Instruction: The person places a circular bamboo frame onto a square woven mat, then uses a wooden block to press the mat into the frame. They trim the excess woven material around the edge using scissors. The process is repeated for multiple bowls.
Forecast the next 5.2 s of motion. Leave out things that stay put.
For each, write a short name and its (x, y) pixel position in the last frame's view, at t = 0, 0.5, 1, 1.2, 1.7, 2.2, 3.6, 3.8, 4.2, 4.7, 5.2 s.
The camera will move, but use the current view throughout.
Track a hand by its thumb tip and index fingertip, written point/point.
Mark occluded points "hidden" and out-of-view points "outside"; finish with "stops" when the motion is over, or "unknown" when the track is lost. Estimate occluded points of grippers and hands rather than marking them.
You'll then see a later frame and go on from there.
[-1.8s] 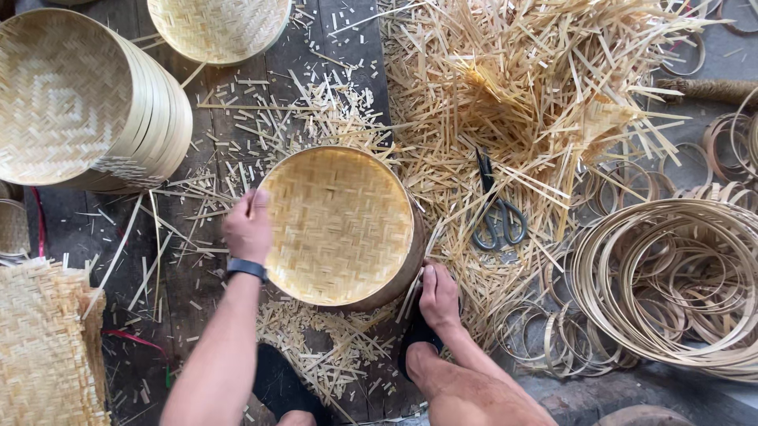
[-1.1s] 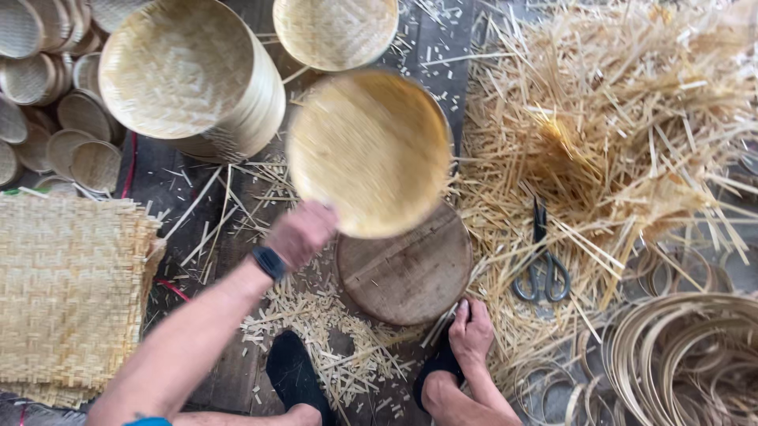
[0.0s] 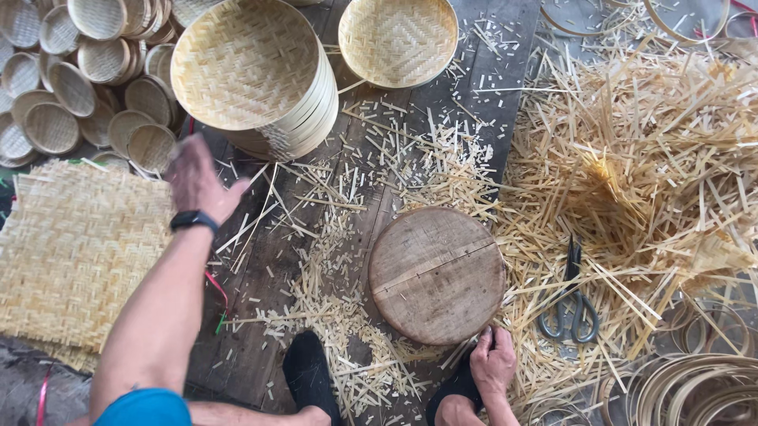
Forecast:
square woven bamboo mat: (80, 251) (75, 255) (96, 258) (84, 262) (135, 254) (100, 248) (447, 286) (466, 290) (470, 288) (446, 289) (451, 291)
left hand: (245, 186)/(193, 140) (164, 257)/(156, 253) (168, 252)/(169, 262) (152, 252)/(145, 254) (224, 293)/(180, 267) (141, 274)/(137, 253) (380, 275)/(370, 269) (409, 306)/(402, 311) (414, 305)/(403, 303) (381, 280)/(366, 260) (436, 346)/(443, 282)
right hand: (488, 330)/(487, 328) (484, 328)/(485, 326) (482, 324)/(484, 323) (482, 325)/(485, 325) (484, 324)/(486, 323) (485, 322)/(487, 321) (454, 323)/(474, 289) (443, 322)/(455, 289) (446, 323)/(460, 290) (442, 327)/(454, 292) (620, 383)/(647, 381)

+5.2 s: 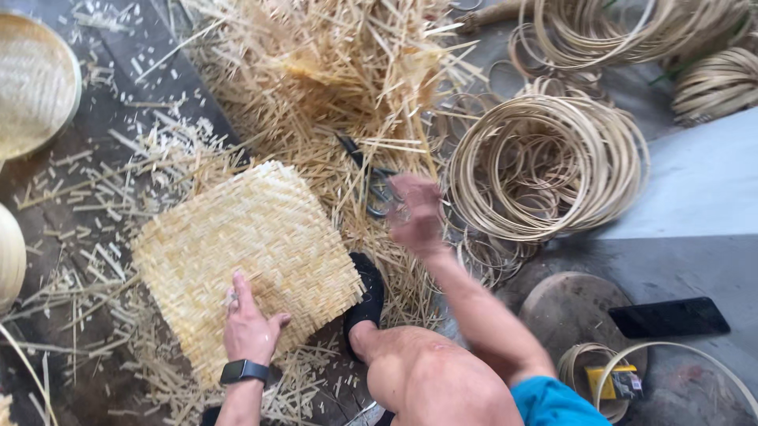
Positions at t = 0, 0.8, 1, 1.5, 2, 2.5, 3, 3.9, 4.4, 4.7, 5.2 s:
circular bamboo frame: hidden (490, 145) (402, 241) (307, 256) (299, 262) (280, 276) (268, 286) (241, 228) (262, 259) (227, 239) (233, 254)
left hand: (286, 315)/(230, 272) (295, 277)/(244, 248) (266, 220)/(255, 187) (267, 321)/(285, 315) (161, 287)/(196, 302) (135, 248)/(154, 268) (107, 251)/(121, 281) (90, 287)/(130, 314) (102, 290)/(134, 306) (92, 300)/(129, 301) (145, 307)/(148, 301)
right hand: (388, 198)/(390, 182) (581, 100)/(581, 96) (406, 158)/(396, 145) (306, 223)/(320, 186) (328, 159)/(322, 132) (339, 154)/(342, 183) (336, 160)/(361, 189) (361, 139)/(371, 182) (338, 155)/(369, 185) (327, 170)/(323, 180) (303, 210)/(297, 189)

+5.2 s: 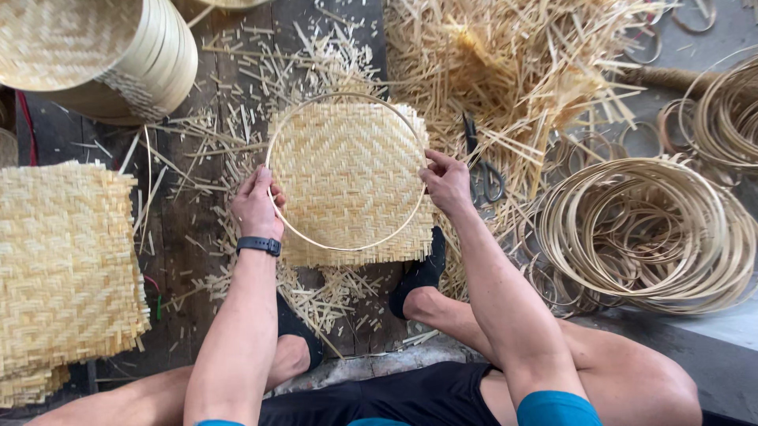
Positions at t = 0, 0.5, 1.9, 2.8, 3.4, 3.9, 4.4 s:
square woven bamboo mat: (351, 183) (351, 183) (363, 192) (368, 188) (368, 184) (360, 193) (360, 196)
circular bamboo frame: (347, 172) (350, 181) (364, 191) (377, 193) (374, 190) (362, 193) (361, 197)
left hand: (263, 169)/(265, 166) (280, 184)/(273, 178) (302, 188)/(295, 192) (370, 129)/(376, 124) (373, 126)/(379, 121) (362, 126)/(359, 134) (368, 125)/(352, 139)
right hand: (421, 172)/(425, 152) (421, 177)/(422, 159) (431, 183)/(436, 180) (353, 244)/(346, 227) (352, 230)/(350, 211) (380, 129)/(377, 130) (405, 145)/(410, 165)

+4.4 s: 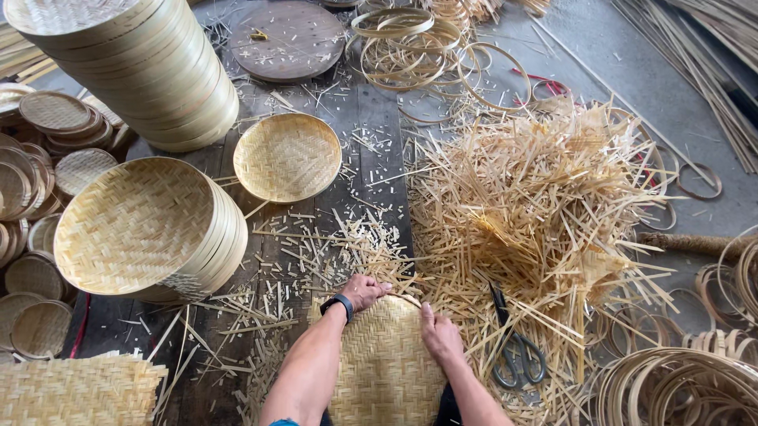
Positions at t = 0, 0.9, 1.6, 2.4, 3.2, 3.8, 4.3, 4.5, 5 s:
square woven bamboo mat: (385, 361) (381, 370) (388, 364) (390, 360) (393, 372) (388, 386) (398, 397) (398, 391) (386, 390)
circular bamboo frame: (386, 359) (384, 368) (388, 367) (390, 365) (392, 382) (389, 395) (395, 401) (396, 397) (380, 395)
round wooden block: hidden hidden hidden hidden (393, 382) (390, 396) (395, 401) (398, 396) (380, 394)
large black scissors: (512, 342) (512, 342) (512, 342) (512, 342) (512, 342) (512, 342) (512, 342) (512, 342) (500, 374)
left hand: (390, 287)/(375, 299) (337, 305)/(329, 324) (341, 296)/(341, 310) (319, 343)/(320, 352) (313, 345)/(316, 348) (377, 403)/(334, 374) (375, 404)/(351, 358) (381, 394)/(356, 358) (424, 404)/(404, 349)
right hand: (426, 307)/(432, 321) (347, 293)/(369, 297) (462, 317)/(472, 311) (465, 388)/(471, 380) (473, 341)/(458, 342) (406, 391)/(410, 345) (413, 399)/(413, 354) (467, 368)/(473, 350) (498, 407)/(507, 392)

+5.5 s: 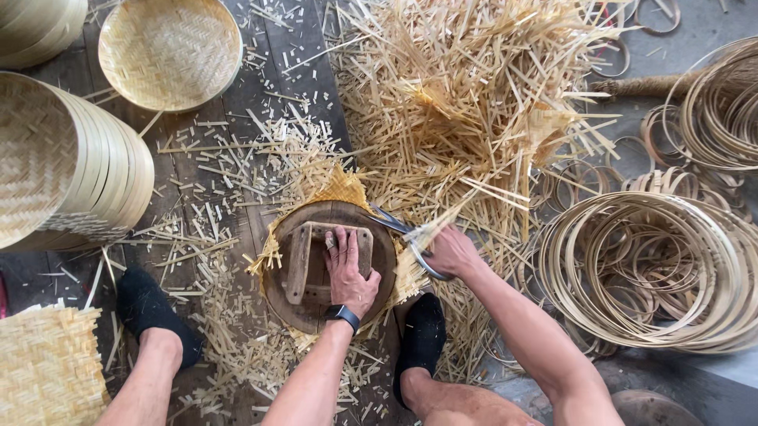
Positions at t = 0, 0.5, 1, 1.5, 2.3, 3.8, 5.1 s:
square woven bamboo mat: (334, 263) (330, 259) (332, 263) (325, 272) (329, 266) (322, 268) (317, 267)
large black scissors: (409, 237) (395, 232) (399, 229) (399, 234) (407, 225) (380, 219) (383, 225)
left hand: (373, 270)/(351, 228) (368, 282)/(360, 234) (358, 295)/(370, 247) (377, 271)/(339, 244) (368, 304)/(352, 254) (369, 264)/(322, 233) (348, 305)/(356, 257)
right hand: (422, 253)/(436, 240) (413, 246)/(427, 230) (407, 237)/(422, 221) (423, 241)/(426, 229) (437, 232)/(438, 217) (415, 224)/(416, 218) (396, 233)/(411, 212)

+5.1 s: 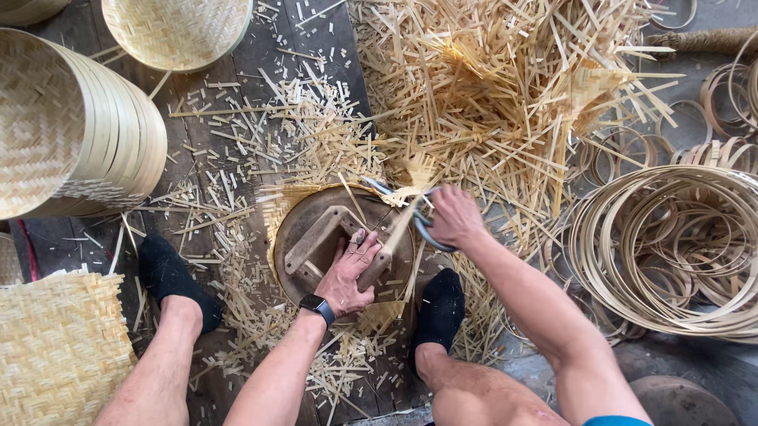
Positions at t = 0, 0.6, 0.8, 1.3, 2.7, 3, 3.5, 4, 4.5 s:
square woven bamboo mat: (340, 251) (340, 251) (341, 247) (344, 250) (343, 262) (342, 261) (342, 261) (342, 261) (362, 239)
circular bamboo frame: (343, 253) (342, 255) (341, 252) (344, 254) (343, 262) (342, 261) (342, 261) (342, 261) (362, 239)
round wooden block: (345, 253) (342, 255) (340, 252) (344, 254) (344, 262) (342, 260) (342, 260) (342, 260) (362, 238)
large black scissors: (409, 209) (405, 213) (426, 214) (428, 214) (425, 217) (404, 202) (477, 225) (512, 127) (482, 185)
heap of bamboo scraps: (491, 77) (491, 77) (491, 77) (491, 77) (491, 77) (491, 77) (491, 77) (525, 26) outside
woven mat offcut: (379, 317) (379, 317) (379, 317) (379, 317) (379, 317) (323, 350) (296, 366) (466, 44) hidden
left hand: (371, 290)/(380, 242) (385, 258)/(346, 229) (381, 269)/(353, 233) (378, 284)/(364, 239) (339, 309)/(362, 284) (342, 309)/(329, 289) (293, 343)/(282, 340) (373, 149)/(348, 114) (338, 188)/(325, 171)
right hand: (421, 216)/(439, 193) (427, 221)/(436, 200) (444, 223)/(454, 203) (442, 218)/(453, 202) (437, 222)/(452, 213) (422, 207)/(433, 201) (467, 234)/(473, 234) (511, 138)/(530, 143) (481, 206)/(499, 192)

